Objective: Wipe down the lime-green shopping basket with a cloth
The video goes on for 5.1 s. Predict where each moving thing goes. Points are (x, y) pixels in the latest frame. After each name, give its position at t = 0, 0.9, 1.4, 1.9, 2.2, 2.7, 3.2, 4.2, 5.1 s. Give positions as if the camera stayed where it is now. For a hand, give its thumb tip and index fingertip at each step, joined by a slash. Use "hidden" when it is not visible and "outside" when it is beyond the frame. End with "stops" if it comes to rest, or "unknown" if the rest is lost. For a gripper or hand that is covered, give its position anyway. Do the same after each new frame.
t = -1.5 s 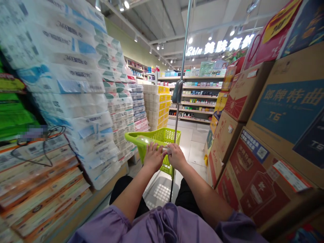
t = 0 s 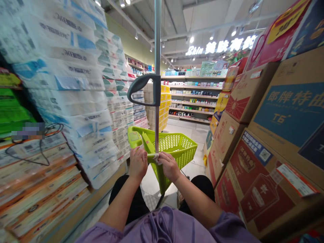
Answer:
lime-green shopping basket cart: (166, 151) (167, 151) (172, 152) (174, 156) stops
small white cloth: (157, 158) (162, 154) (159, 154) (158, 155) (156, 156) (161, 156) (161, 156) (163, 157) (157, 146)
left hand: (145, 153)/(148, 156) (143, 150)/(146, 154) (149, 155)/(149, 147) (151, 158)/(149, 149) (151, 158)/(150, 149) (150, 158)/(150, 149) (150, 158)/(150, 149) (149, 157)/(148, 147) (156, 157)/(162, 149)
right hand: (163, 161)/(156, 160) (165, 157)/(159, 151) (164, 161)/(159, 150) (161, 162)/(157, 151) (162, 162)/(157, 151) (166, 162)/(162, 152) (167, 163)/(162, 152) (168, 163)/(164, 152) (173, 159)/(172, 153)

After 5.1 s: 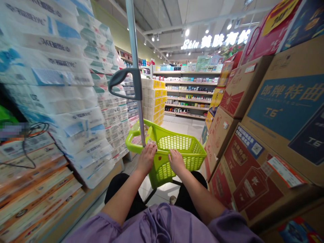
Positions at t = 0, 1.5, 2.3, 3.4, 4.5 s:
lime-green shopping basket cart: (169, 151) (164, 152) (163, 151) stops
small white cloth: (152, 143) (154, 147) (156, 148) (145, 144) (154, 145)
left hand: (151, 155)/(157, 147) (156, 152)/(158, 149) (157, 157)/(162, 150) (145, 147)/(148, 142) (154, 151)/(158, 145)
right hand: (169, 156)/(168, 150) (170, 166)/(167, 152) (169, 166)/(166, 152) stops

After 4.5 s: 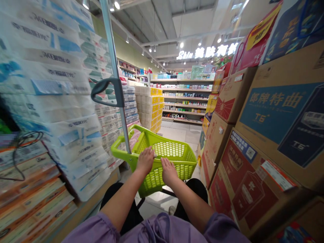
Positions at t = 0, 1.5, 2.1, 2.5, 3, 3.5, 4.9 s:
small white cloth: (152, 152) (151, 159) (139, 157) (156, 161) (140, 152) (152, 158) (156, 161)
left hand: (152, 158)/(155, 152) (149, 162)/(152, 156) (138, 158)/(141, 154) (155, 164)/(159, 160) (139, 154)/(140, 150) (147, 162)/(152, 158) (152, 164)/(156, 159)

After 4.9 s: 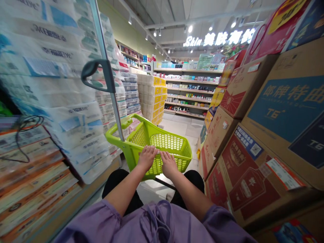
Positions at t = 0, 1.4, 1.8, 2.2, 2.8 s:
small white cloth: (156, 151) (149, 147) (148, 148) (144, 148) (145, 150)
left hand: (152, 154)/(156, 150) (147, 152)/(151, 147) (144, 152)/(149, 146) (140, 156)/(144, 149) (143, 155)/(147, 151)

